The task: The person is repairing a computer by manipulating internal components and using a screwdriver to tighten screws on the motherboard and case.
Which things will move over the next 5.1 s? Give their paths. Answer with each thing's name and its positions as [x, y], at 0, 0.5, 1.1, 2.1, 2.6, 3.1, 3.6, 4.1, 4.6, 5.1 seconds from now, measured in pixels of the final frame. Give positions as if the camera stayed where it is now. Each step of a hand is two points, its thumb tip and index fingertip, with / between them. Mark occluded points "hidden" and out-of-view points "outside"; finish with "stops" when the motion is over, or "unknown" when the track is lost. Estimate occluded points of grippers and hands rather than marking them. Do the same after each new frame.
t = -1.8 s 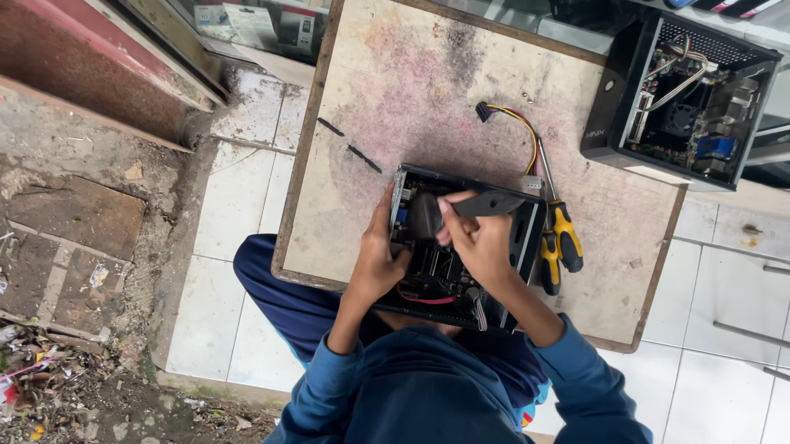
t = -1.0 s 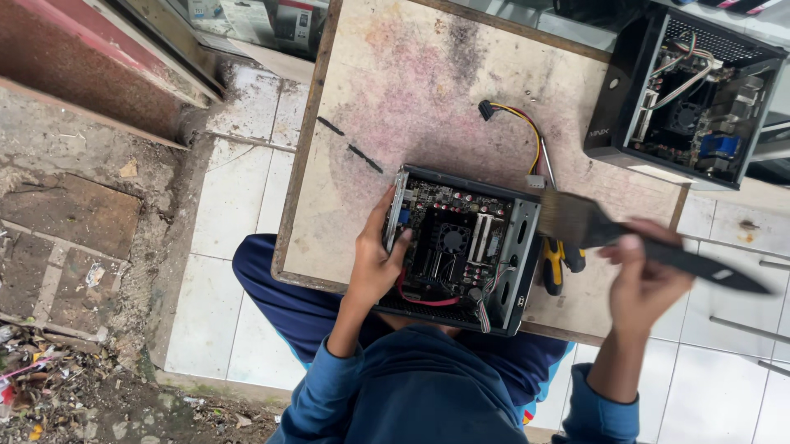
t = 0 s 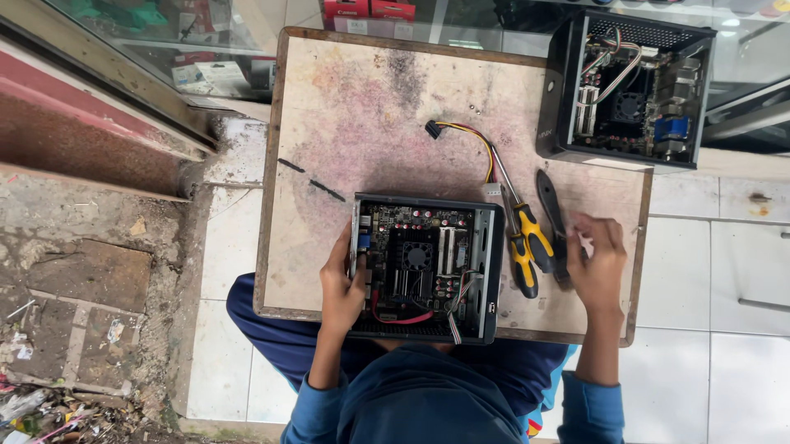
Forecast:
yellow and black screwdriver: [518, 247] [518, 248] [530, 262] [568, 268] [505, 252] [505, 245] stops
left hand: [360, 260]/[350, 222] [373, 256]/[344, 220] [432, 301]/[422, 242] [424, 291]/[416, 260] [373, 257]/[347, 221] [359, 236]/[352, 217] [364, 261]/[350, 234] [363, 260]/[351, 229] [367, 261]/[349, 216] [362, 261]/[348, 222]
right hand: [571, 228]/[574, 216] [504, 282]/[531, 269] [524, 303]/[521, 296] [534, 296]/[539, 288] [502, 276]/[513, 256] [404, 294]/[405, 236] [403, 302]/[397, 241] [400, 297]/[402, 263] [401, 295]/[395, 259] [400, 298]/[395, 259]

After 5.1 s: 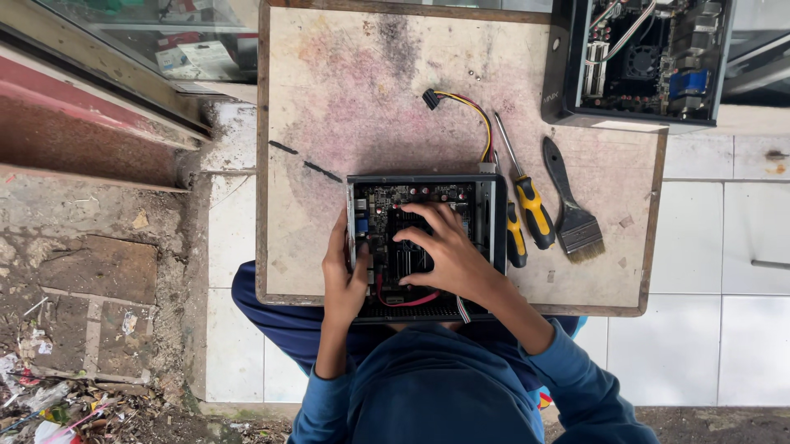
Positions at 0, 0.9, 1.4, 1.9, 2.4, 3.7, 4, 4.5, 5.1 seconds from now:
left hand: [362, 246]/[345, 206] [370, 238]/[348, 205] [366, 220]/[344, 180] stops
right hand: [403, 281]/[396, 242] [404, 282]/[394, 236] [403, 282]/[398, 213] [401, 280]/[395, 217] [400, 281]/[393, 219] [450, 179]/[450, 171] [414, 209]/[406, 208] [400, 220]/[398, 221] [372, 203]/[363, 205]

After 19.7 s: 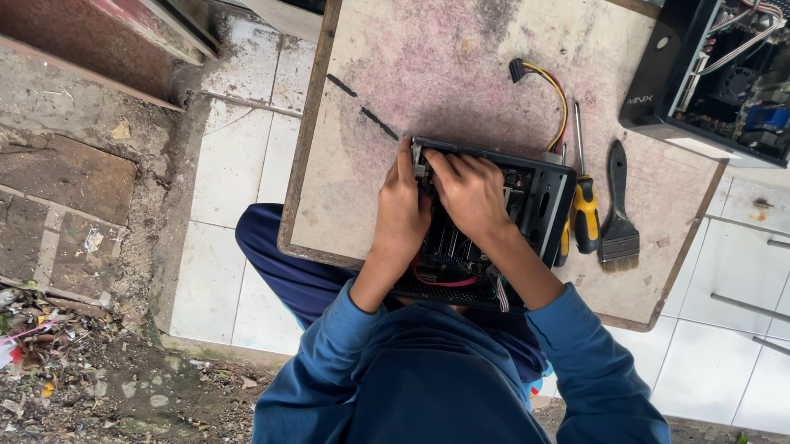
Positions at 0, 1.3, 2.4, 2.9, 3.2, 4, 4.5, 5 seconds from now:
yellow and black screwdriver: [565, 231] [565, 231] [565, 231] [565, 231] [565, 231] [542, 193] [500, 160] [501, 160]
right hand: [440, 166]/[427, 154] [441, 163]/[427, 152] [443, 163]/[433, 156] [591, 207]/[592, 195] [558, 252]/[573, 231] [562, 210]/[581, 184] [499, 154]/[524, 141] [504, 152]/[529, 138]

